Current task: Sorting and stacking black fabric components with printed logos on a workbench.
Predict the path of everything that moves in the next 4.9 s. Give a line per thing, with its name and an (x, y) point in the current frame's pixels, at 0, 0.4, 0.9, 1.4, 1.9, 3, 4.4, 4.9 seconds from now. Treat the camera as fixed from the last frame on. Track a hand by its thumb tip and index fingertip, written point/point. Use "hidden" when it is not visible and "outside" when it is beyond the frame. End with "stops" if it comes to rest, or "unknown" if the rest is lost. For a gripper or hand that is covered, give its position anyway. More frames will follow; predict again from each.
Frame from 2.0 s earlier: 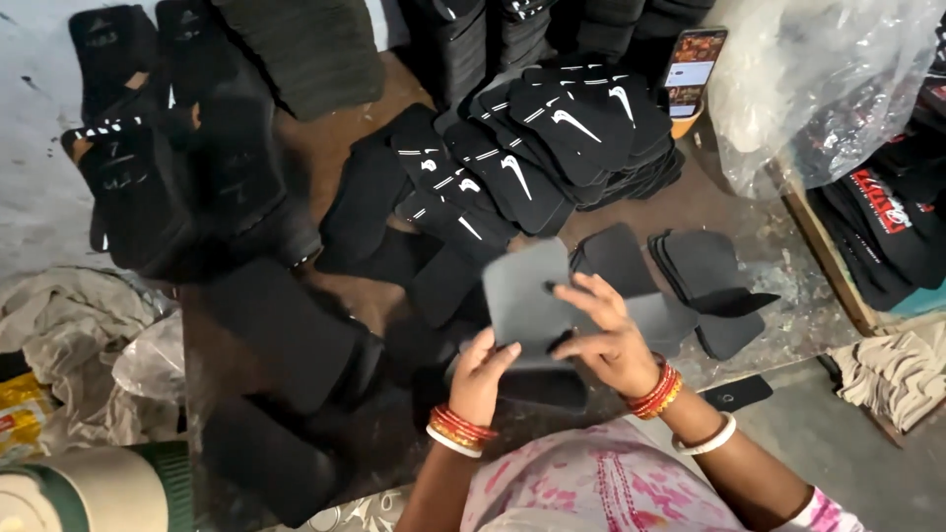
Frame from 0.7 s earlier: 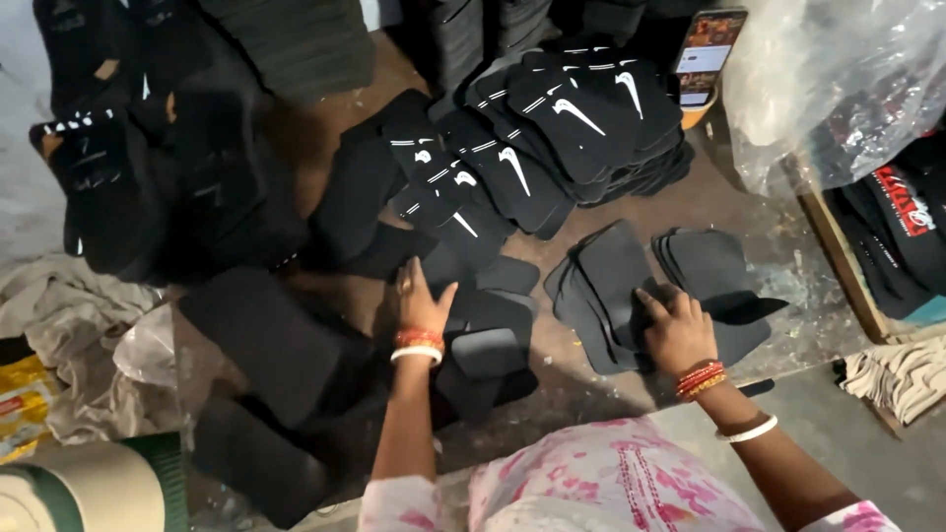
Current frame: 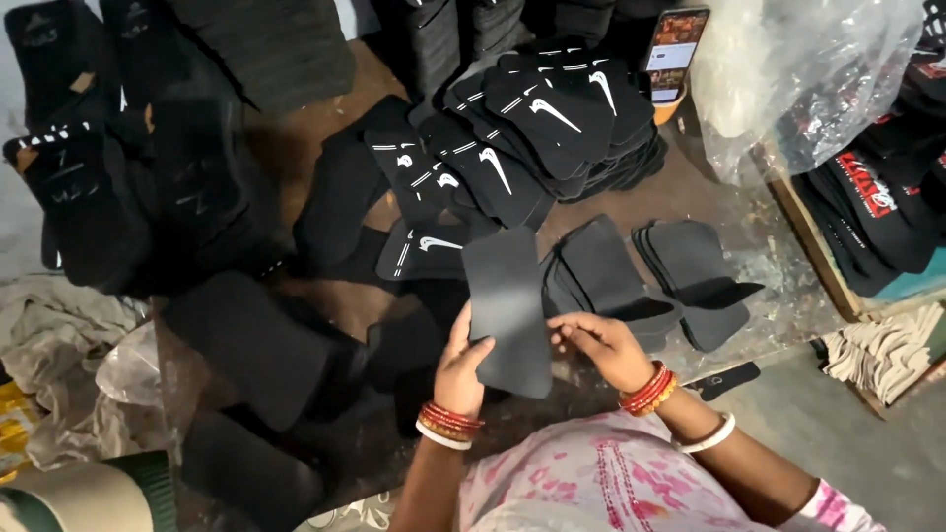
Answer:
plain black fabric piece with grey back: (507, 310) (564, 326) (717, 293) (742, 373) stops
black fabric piece with white logo: (429, 251) (429, 251) (429, 251) (443, 239) (441, 219) (485, 165) stops
bunch of plain black and grey fabric pieces: (334, 195) (334, 195) (334, 195) (334, 195) (334, 195) (323, 105) (284, 107) (506, 299)
left hand: (490, 344)/(479, 301) (523, 366)/(540, 335) (440, 310)/(436, 300) (416, 236)/(372, 242) (395, 207)/(376, 199) (353, 183)/(314, 169) (331, 172)/(287, 168) (491, 318)/(483, 282)
right hand: (567, 335)/(552, 330) (577, 359)/(564, 325) (709, 290)/(711, 273) (707, 289)/(702, 267) (696, 282)/(690, 259) (691, 278)/(690, 260) (695, 270)/(692, 248) (612, 298)/(602, 284)

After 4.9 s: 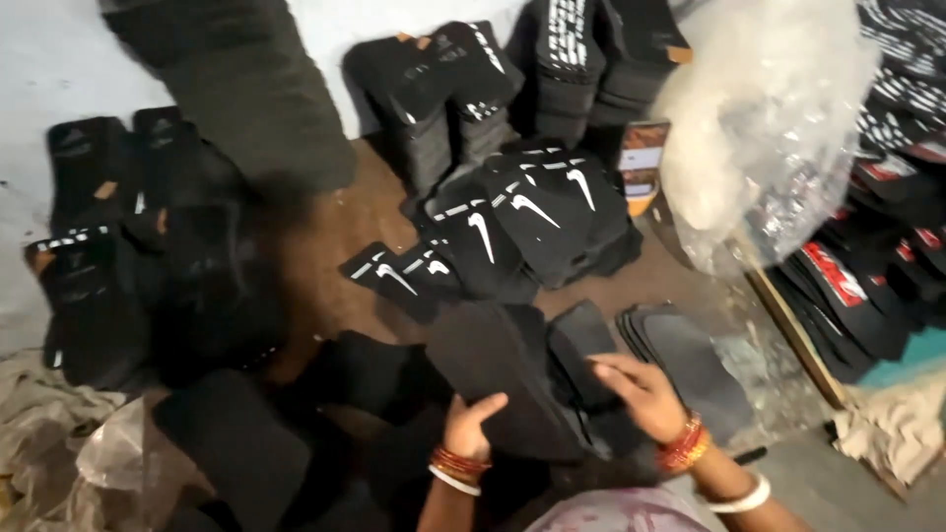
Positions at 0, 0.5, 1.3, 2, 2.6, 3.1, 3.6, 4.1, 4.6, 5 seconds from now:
bunch of plain black and grey fabric pieces: (500, 377) (533, 453) (548, 438) (555, 447) (544, 447) (520, 478) (512, 460) (511, 446) (544, 474) (544, 464)
left hand: (494, 397)/(486, 362) (524, 452)/(519, 432) (520, 429)/(532, 407) (532, 453)/(528, 418) (503, 436)/(511, 410) (533, 476)/(567, 465) (544, 484)/(550, 453) (520, 459)/(541, 446) (559, 498)/(572, 444) (525, 454)/(565, 435)
right hand: (608, 373)/(599, 360) (630, 442)/(625, 427) (621, 425)/(622, 410) (647, 434)/(654, 405) (585, 448)/(585, 413) (545, 449)/(525, 420) (556, 485)/(557, 437) (562, 460)/(567, 435) (653, 437)/(669, 394) (560, 506)/(572, 433)

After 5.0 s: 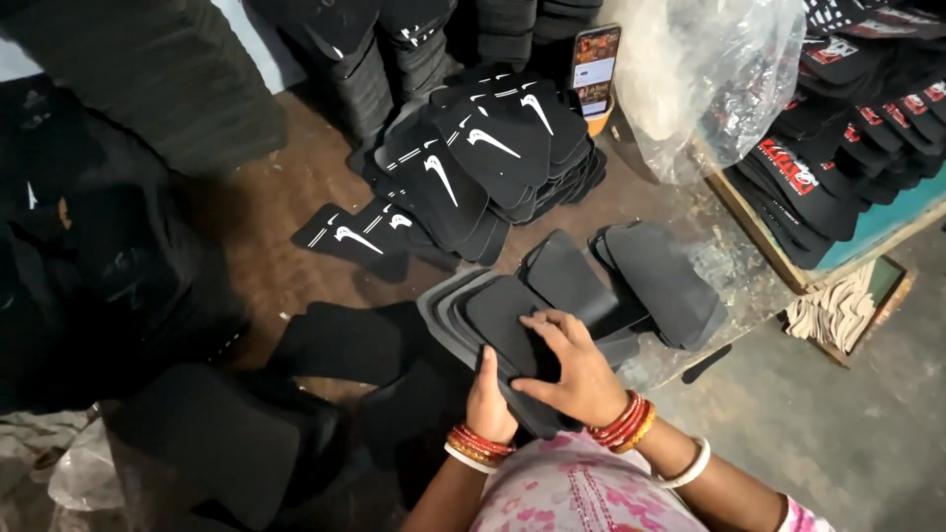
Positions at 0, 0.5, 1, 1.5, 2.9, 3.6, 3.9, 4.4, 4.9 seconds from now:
bunch of plain black and grey fabric pieces: (495, 337) (490, 351) (496, 338) (494, 350) (493, 332) (437, 336) (500, 333) (504, 323) (504, 331)
plain black fabric piece with grey back: (513, 328) (586, 296) (581, 279) hidden hidden hidden hidden hidden hidden
plain black fabric piece with grey back: hidden hidden (521, 323) (590, 296) (583, 295) hidden hidden hidden hidden
plain black fabric piece with grey back: hidden hidden hidden hidden hidden (638, 264) (681, 271) stops
left hand: (483, 350)/(521, 330) (468, 355)/(480, 344) (512, 374)/(512, 354) (488, 362)/(488, 346) unknown
right hand: (518, 386)/(525, 318) (609, 300)/(606, 271) (532, 365)/(536, 344) (608, 288)/(612, 272) (537, 352)/(549, 318) (632, 258)/(654, 225) (584, 314)/(582, 292) (570, 331)/(581, 304) (577, 331)/(578, 308)

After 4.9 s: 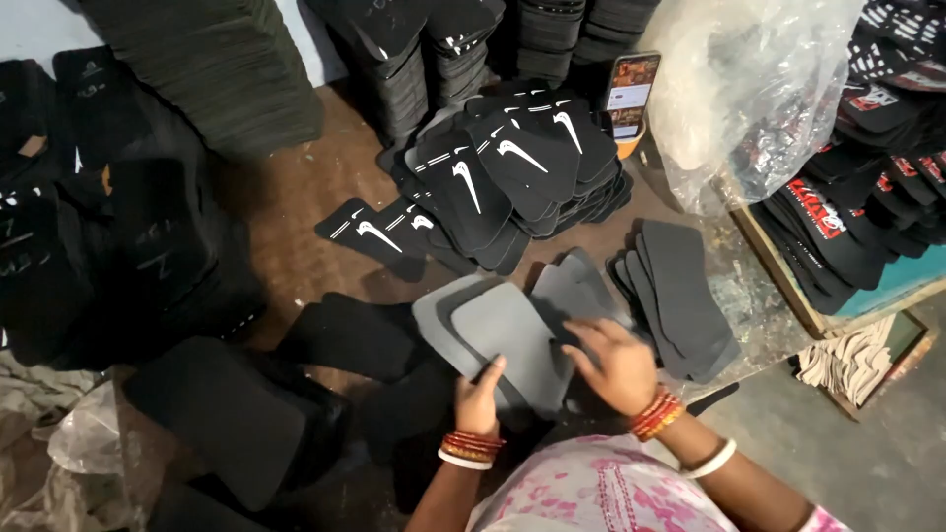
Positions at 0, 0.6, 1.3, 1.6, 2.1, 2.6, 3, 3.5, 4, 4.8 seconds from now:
bunch of plain black and grey fabric pieces: (495, 343) (501, 326) (513, 337) (489, 332) (473, 340) (494, 346) (515, 355) (467, 346) (428, 350) (524, 345)
plain black fabric piece with grey back: hidden (560, 374) (679, 292) (679, 292) (679, 292) (679, 292) (679, 292) (679, 292) hidden hidden
plain black fabric piece with grey back: hidden hidden hidden hidden hidden hidden (583, 318) (565, 314) (565, 314) hidden
left hand: (498, 359)/(497, 346) (515, 362)/(515, 346) (532, 359)/(527, 339) (508, 355)/(503, 333) (476, 367)/(473, 351) (509, 360)/(507, 354) (505, 363)/(520, 362) (480, 363)/(480, 359) (413, 358)/(421, 358) (511, 367)/(515, 353)
right hand: (570, 348)/(572, 326) (580, 352)/(582, 343) (594, 339)/(599, 314) (629, 308)/(644, 310) (599, 310)/(612, 313) (559, 351)/(558, 322) (646, 322)/(647, 292) (529, 380)/(529, 355) (679, 280)/(701, 246) (551, 385)/(555, 352)

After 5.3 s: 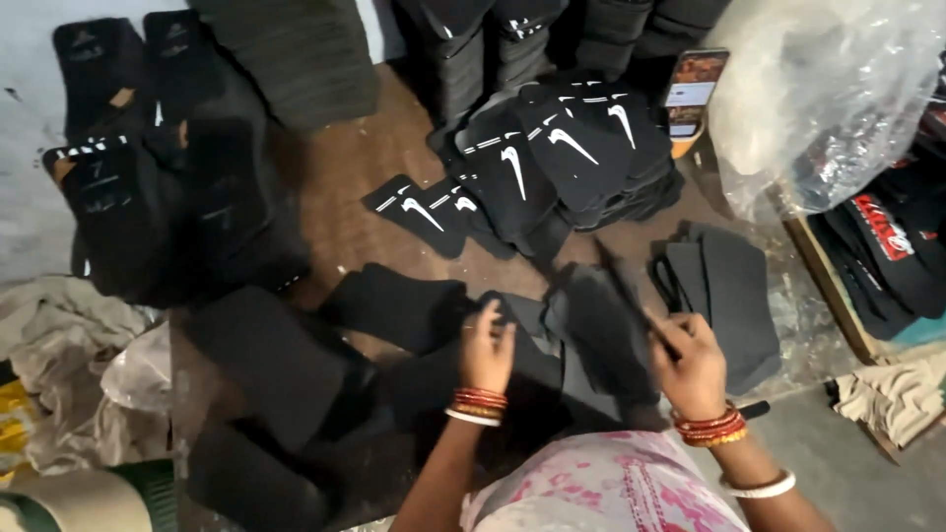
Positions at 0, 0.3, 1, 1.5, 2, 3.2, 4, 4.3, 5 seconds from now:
small bunch of plain black fabric pieces: (396, 307) (396, 307) (407, 259) (477, 244) (596, 300) (546, 331) (560, 312) (538, 293) (559, 307)
plain black fabric piece with grey back: hidden hidden hidden hidden hidden (631, 334) (645, 307) (645, 307) hidden
plain black fabric piece with grey back: hidden hidden hidden hidden hidden hidden hidden (591, 372) (637, 331)
left hand: (513, 328)/(497, 303) (410, 309)/(406, 267) (410, 268)/(413, 265) (483, 274)/(470, 269) (568, 318)/(569, 302) (504, 324)/(512, 314) (544, 305)/(549, 315) (509, 314)/(515, 302) (527, 334)/(524, 304)
right hand: (650, 336)/(649, 314) (621, 347)/(617, 324) (637, 344)/(624, 327) (620, 334)/(611, 322) (590, 336)/(598, 317) (656, 311)/(661, 295) (585, 379)/(545, 363) (616, 368)/(612, 357) (653, 321)/(653, 305)

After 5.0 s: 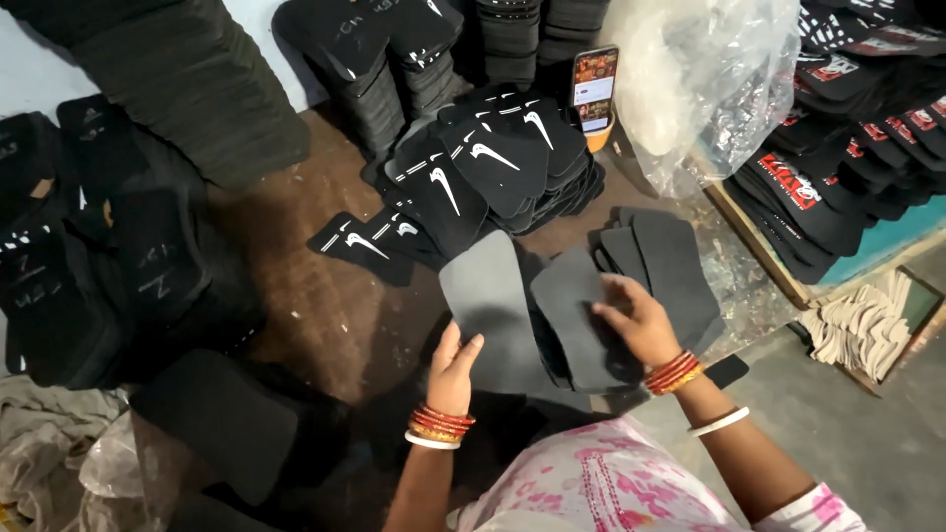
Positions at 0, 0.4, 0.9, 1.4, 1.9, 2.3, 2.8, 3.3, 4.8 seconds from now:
small bunch of plain black fabric pieces: (492, 310) (577, 287) (580, 283) (580, 283) (580, 283) hidden hidden hidden hidden
plain black fabric piece with grey back: hidden hidden (514, 382) (512, 335) (521, 362) (558, 289) (555, 282) (555, 282) hidden
plain black fabric piece with grey back: hidden hidden (432, 328) (432, 328) (432, 328) (432, 328) (452, 340) (513, 356) (562, 287)
plain black fabric piece with grey back: hidden hidden hidden hidden hidden hidden hidden (396, 400) (448, 349)
left hand: (479, 339)/(474, 309) (469, 327)/(461, 289) (511, 409)/(501, 388) (473, 313)/(488, 314) (505, 348)/(512, 343) (400, 312)/(393, 303) (455, 355)/(430, 359) (507, 399)/(508, 395) (432, 377)/(408, 332)
right hand: (600, 306)/(598, 290) (602, 297)/(605, 266) (558, 378)/(536, 353) (534, 321)/(531, 309) (529, 359)/(519, 316) (589, 312)/(588, 288) (582, 317)/(562, 300) (554, 344)/(535, 329) (527, 343)/(517, 320)

